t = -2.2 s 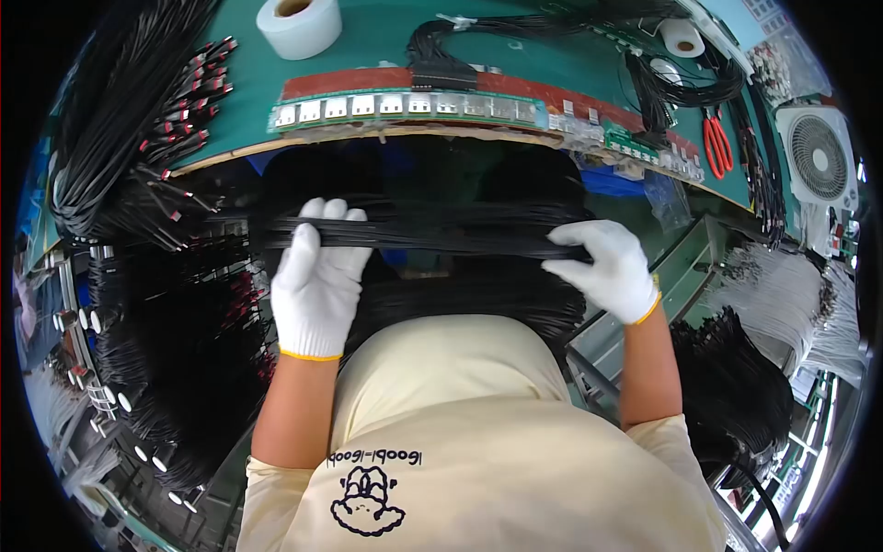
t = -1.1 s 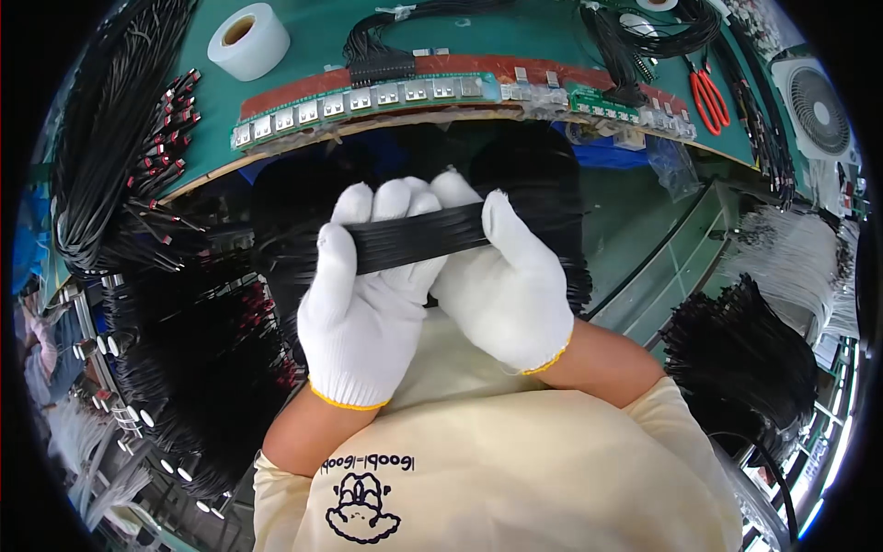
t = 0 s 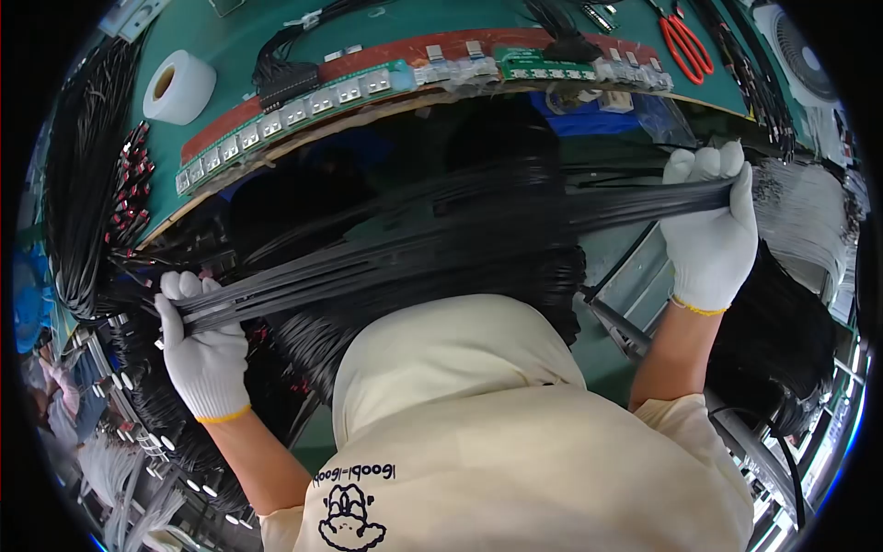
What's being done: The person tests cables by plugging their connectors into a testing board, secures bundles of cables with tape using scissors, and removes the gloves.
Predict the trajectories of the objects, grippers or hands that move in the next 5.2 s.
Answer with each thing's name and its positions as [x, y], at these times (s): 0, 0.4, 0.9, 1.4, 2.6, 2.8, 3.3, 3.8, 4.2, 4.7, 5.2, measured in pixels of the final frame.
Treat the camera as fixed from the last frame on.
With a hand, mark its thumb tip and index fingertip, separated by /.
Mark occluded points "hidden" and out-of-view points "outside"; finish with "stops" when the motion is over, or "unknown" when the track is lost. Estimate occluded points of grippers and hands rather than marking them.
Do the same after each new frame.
bunch of black USB cables: [448, 248] [478, 260] [511, 260] [521, 269] [284, 180] [298, 184] [336, 157] [324, 164] [319, 160] [324, 164] [324, 143]
left hand: [155, 299]/[166, 283] [173, 361]/[177, 346] [185, 374]/[187, 361] [173, 351]/[179, 334] [303, 182]/[326, 164] [341, 178]/[358, 171] [383, 151]/[395, 148] [374, 144]/[392, 150] [355, 149]/[373, 150] [352, 163]/[363, 161] [356, 141]/[376, 146]
right hand: [748, 168]/[735, 162] [715, 171]/[699, 168] [716, 176]/[708, 166] [732, 171]/[714, 157] [523, 106]/[496, 115] [530, 105]/[514, 120] [523, 105]/[511, 126] [524, 97]/[499, 116] [544, 114]/[510, 128] [514, 136]/[494, 151] [523, 98]/[492, 117]

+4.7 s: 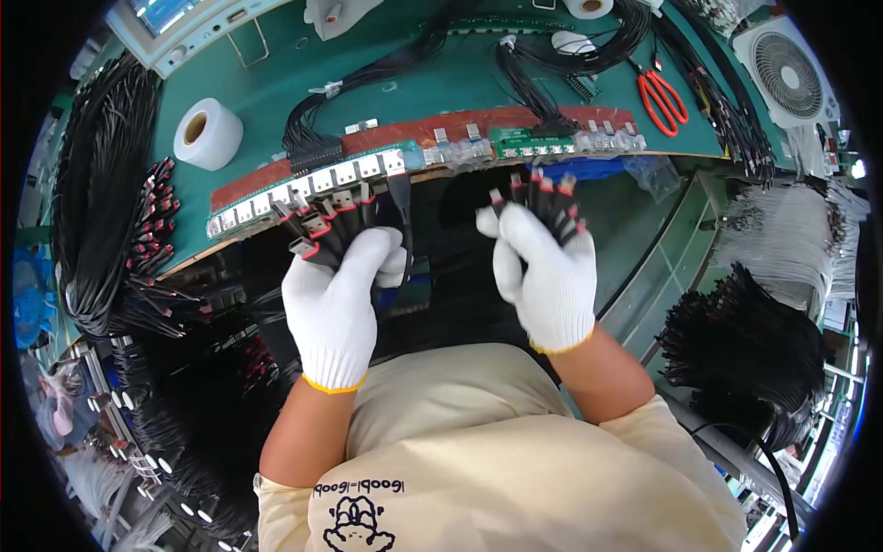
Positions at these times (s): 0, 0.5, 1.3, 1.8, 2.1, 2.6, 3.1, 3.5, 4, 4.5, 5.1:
bunch of black USB cables: [348, 228] [350, 212] [390, 222] [376, 249] [381, 249] [366, 251] [370, 256] [368, 260] [362, 259] [364, 259] [359, 266]
left hand: [372, 229]/[380, 226] [378, 213]/[392, 216] [351, 211]/[364, 225] [330, 235]/[336, 233] [333, 219]/[341, 224] [309, 246]/[315, 239] [301, 250]/[312, 242] [301, 234]/[317, 225] [298, 251]/[306, 239] [287, 236]/[306, 228] [270, 250]/[306, 254]
right hand: [505, 208]/[488, 220] [513, 176]/[487, 190] [514, 184]/[492, 201] [518, 176]/[492, 192] [508, 189]/[492, 208] [510, 177]/[482, 200] [528, 174]/[493, 188] [513, 180]/[493, 199] [512, 183]/[484, 207] [510, 168]/[483, 188] [518, 166]/[485, 190]

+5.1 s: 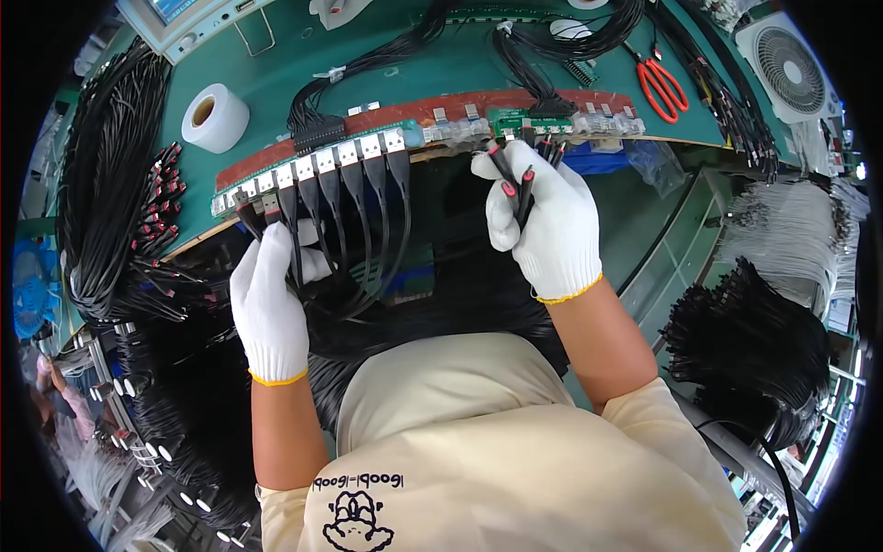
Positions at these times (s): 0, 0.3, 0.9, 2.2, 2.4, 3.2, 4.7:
bunch of black USB cables: [359, 241] [361, 245] [352, 253] [345, 241] [343, 241] [344, 246] [342, 250]
left hand: [272, 226]/[307, 232] [269, 209]/[305, 202] [264, 228]/[299, 225] [206, 204]/[258, 181] [202, 208]/[249, 184] [209, 206]/[250, 185] [214, 209]/[252, 189]
right hand: [516, 145]/[485, 168] [513, 139]/[484, 166] [502, 163]/[486, 184] [515, 151]/[484, 181] [509, 151]/[480, 182] [522, 144]/[496, 165] [511, 139]/[474, 173]

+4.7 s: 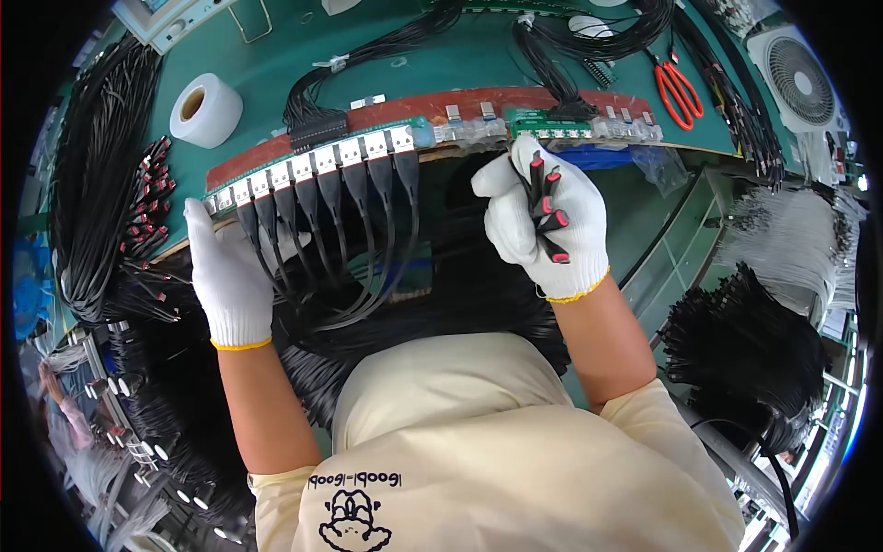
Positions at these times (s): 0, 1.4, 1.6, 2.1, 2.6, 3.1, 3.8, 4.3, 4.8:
bunch of black USB cables: [342, 255] [369, 346] [376, 341] [395, 328] hidden hidden hidden hidden hidden
bunch of black USB cables: hidden [389, 247] [389, 247] [389, 247] [389, 264] [369, 280] [370, 297] [393, 296] [442, 287]
left hand: [205, 209]/[245, 185] [147, 388]/[184, 424] [166, 383]/[184, 387] [298, 309]/[328, 307] [296, 287]/[313, 261] [285, 304]/[303, 275] [302, 326]/[319, 278] [175, 342]/[185, 329] [188, 329]/[194, 308]
right hand: [527, 141]/[487, 177] [530, 291]/[524, 277] [570, 254]/[568, 249] [530, 227]/[522, 221] [447, 268]/[418, 276] [416, 266]/[386, 256] [396, 288]/[367, 278] [607, 217]/[584, 210] [702, 215]/[695, 201]

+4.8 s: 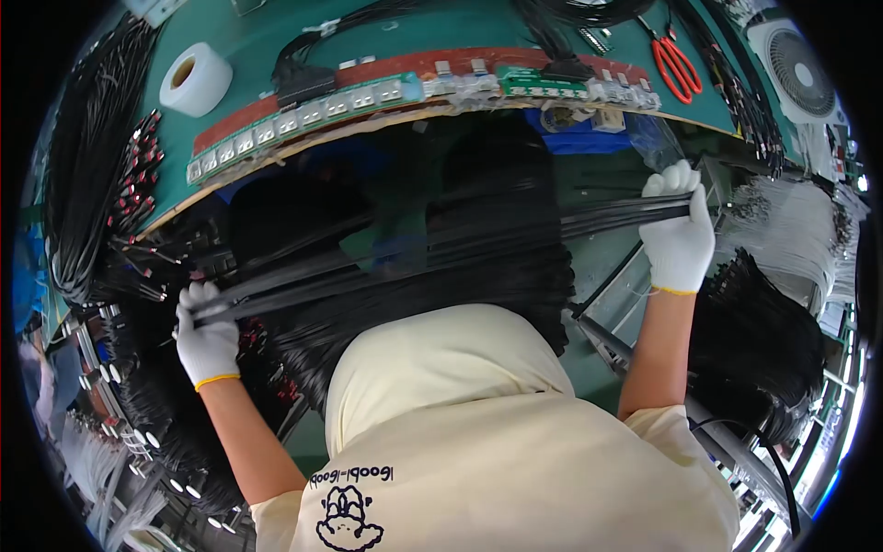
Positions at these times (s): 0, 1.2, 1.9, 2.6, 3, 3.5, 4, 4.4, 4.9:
bunch of black USB cables: [435, 259] [319, 182] [323, 184] [315, 178] [316, 172] [333, 166] [343, 164] [352, 179] [347, 179]
left hand: [176, 309]/[183, 288] [347, 178]/[358, 164] [362, 170]/[373, 165] [343, 168]/[362, 173] [343, 164]/[360, 164] [320, 150]/[338, 154] [315, 156]/[338, 174] [297, 148]/[328, 153] [290, 143]/[322, 148]
right hand: [703, 189]/[696, 174] [527, 124]/[502, 131] [516, 125]/[518, 148] [525, 118]/[504, 137] [531, 119]/[498, 139] [511, 121]/[480, 134] [501, 126]/[488, 147] [518, 115]/[484, 136] [508, 110]/[497, 123]

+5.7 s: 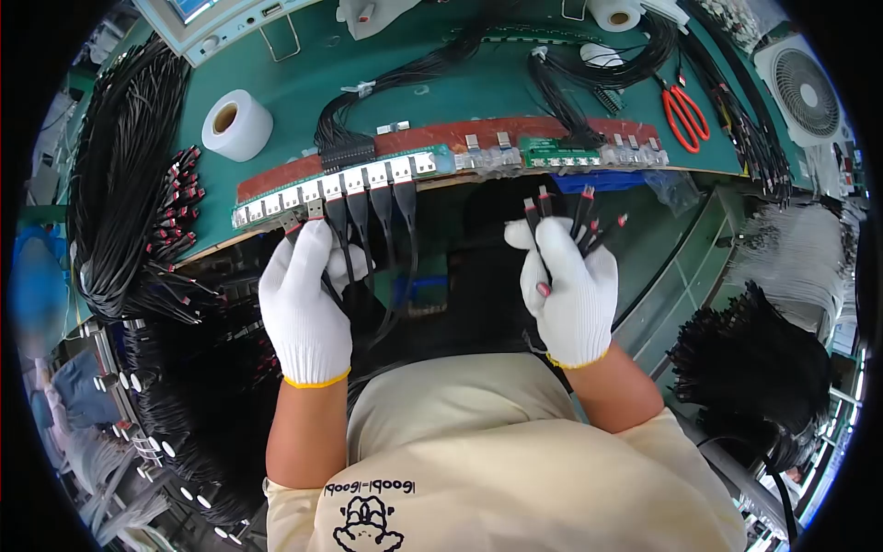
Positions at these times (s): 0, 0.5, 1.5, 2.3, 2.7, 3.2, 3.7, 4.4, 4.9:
bunch of black USB cables: [373, 246] [370, 251] [354, 265] [357, 266] [360, 263] [356, 265] [365, 251] [379, 256] [383, 260]
left hand: [310, 222]/[334, 229] [293, 217]/[331, 217] [281, 231]/[241, 208] [279, 233]/[259, 208] [274, 231]/[255, 211] [274, 227]/[264, 205] [232, 214]/[274, 202] [233, 215]/[279, 208] [244, 232]/[293, 236]
right hand: [550, 217]/[517, 234] [544, 190]/[515, 216] [541, 183]/[526, 195] [552, 177]/[511, 203] [554, 181]/[511, 200] [528, 181]/[504, 211] [545, 163]/[504, 196] [553, 175]/[525, 217] [570, 184]/[515, 211]

